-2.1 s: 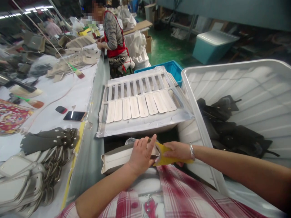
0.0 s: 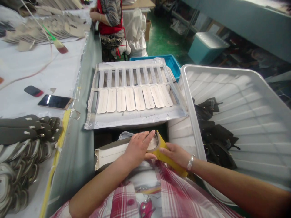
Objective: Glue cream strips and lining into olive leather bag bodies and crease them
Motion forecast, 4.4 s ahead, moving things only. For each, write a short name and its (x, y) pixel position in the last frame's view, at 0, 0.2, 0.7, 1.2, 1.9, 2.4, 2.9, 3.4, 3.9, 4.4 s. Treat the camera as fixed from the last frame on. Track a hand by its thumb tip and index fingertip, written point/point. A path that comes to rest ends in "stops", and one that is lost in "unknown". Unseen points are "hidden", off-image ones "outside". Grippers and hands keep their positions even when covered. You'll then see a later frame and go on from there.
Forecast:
olive bag body with cream bottom: (126, 153) (127, 155) (126, 154) (126, 153) (124, 152) (124, 152) (124, 155) (120, 158) (114, 152) hidden
yellow forked creasing tool: (167, 157) (168, 158) (180, 133) (168, 128) (164, 117) (151, 117) (150, 120) (116, 139) (93, 143) (96, 141)
left hand: (157, 159)/(154, 132) (159, 159)/(154, 132) (153, 158)/(151, 136) (152, 158)/(151, 136) (153, 158)/(149, 135) (152, 157)/(147, 134) (147, 162)/(142, 137) (88, 158)/(97, 147) (89, 161)/(94, 145) unknown
right hand: (157, 147)/(160, 151) (158, 148)/(161, 152) (168, 131)/(168, 126) (158, 126)/(158, 123) (154, 116)/(156, 115) (142, 117)/(143, 114) (142, 117)/(140, 123) (109, 139)/(115, 138) (77, 152)/(92, 144) (78, 154)/(92, 147)

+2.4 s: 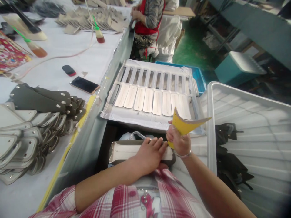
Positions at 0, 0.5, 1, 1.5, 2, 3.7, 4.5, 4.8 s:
olive bag body with cream bottom: (139, 153) (141, 157) (133, 161) (131, 151) hidden (132, 164) (134, 170) (139, 175)
yellow forked creasing tool: (182, 128) (182, 131) (136, 137) (114, 134) (116, 134) (156, 162) (153, 182) (141, 193)
left hand: (169, 168)/(168, 143) (167, 173)/(165, 145) (108, 148)/(116, 139) (108, 151)/(113, 137) unknown
right hand: (172, 125)/(172, 122) (175, 126)/(168, 131) (130, 136)/(133, 136) (98, 138)/(111, 135) (98, 141)/(111, 137) (145, 153)/(153, 157) (146, 176)/(143, 167) (133, 191)/(138, 190)

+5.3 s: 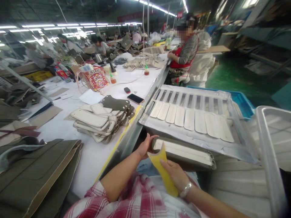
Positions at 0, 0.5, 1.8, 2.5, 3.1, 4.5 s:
olive bag body with cream bottom: (183, 155) (183, 153) (186, 147) (193, 148) (186, 153) (176, 154)
yellow forked creasing tool: (163, 170) (156, 167) (155, 163) (154, 161) (166, 162) (162, 126)
left hand: (148, 133)/(159, 136) (145, 134)/(158, 137) (158, 134)/(161, 137) (173, 136)/(165, 137) (145, 130)/(148, 133) (147, 140)/(148, 138)
right hand: (160, 159)/(158, 166) (154, 155)/(152, 164) (156, 152)/(154, 157) (157, 151)/(157, 156) (171, 156)/(168, 158) (151, 121)/(150, 124)

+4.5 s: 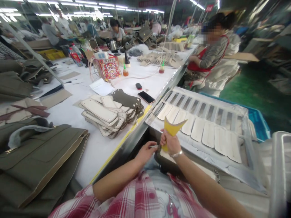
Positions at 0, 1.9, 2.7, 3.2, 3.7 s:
olive bag body with cream bottom: (184, 168) hidden (196, 164) hidden hidden
yellow forked creasing tool: (170, 132) (99, 149) stops
olive base panel with cream backing: (99, 110) (97, 107) (182, 180) (185, 165) (180, 165)
left hand: (155, 145)/(156, 143) (108, 113)/(108, 111) (164, 152)/(161, 149) (175, 152)/(167, 154) (167, 151)/(161, 153)

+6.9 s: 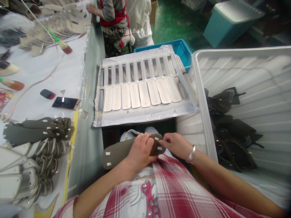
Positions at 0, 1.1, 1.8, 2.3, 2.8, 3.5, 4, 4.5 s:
olive base panel with cream backing: (133, 151) (132, 150) (132, 151) (129, 151) (128, 152) stops
left hand: (156, 156)/(154, 142) (157, 156)/(156, 137) (126, 166)/(121, 139) (127, 164)/(124, 137) (125, 165)/(122, 137) (123, 164)/(124, 143) (116, 165)/(114, 141) (104, 163)/(104, 146)
right hand: (160, 140)/(166, 145) (160, 140)/(163, 137) (149, 144)/(145, 133) (142, 150)/(137, 136) (135, 159)/(129, 140) (128, 161)/(125, 141) (122, 152)/(126, 143) (114, 163)/(109, 145)

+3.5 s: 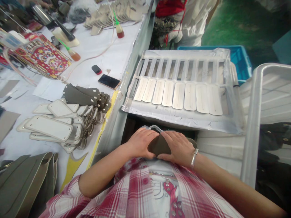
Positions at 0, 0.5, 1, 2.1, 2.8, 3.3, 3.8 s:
left hand: (154, 156)/(160, 137) (149, 154)/(151, 131) (138, 147)/(139, 132) (133, 142)/(137, 132) (136, 142)/(140, 134) (160, 145)/(161, 134) (166, 159)/(166, 134)
right hand: (159, 156)/(160, 135) (154, 144)/(159, 137) (145, 152)/(144, 133) (138, 141)/(140, 133) (190, 149)/(187, 137) (171, 145)/(164, 136) (167, 148)/(162, 135)

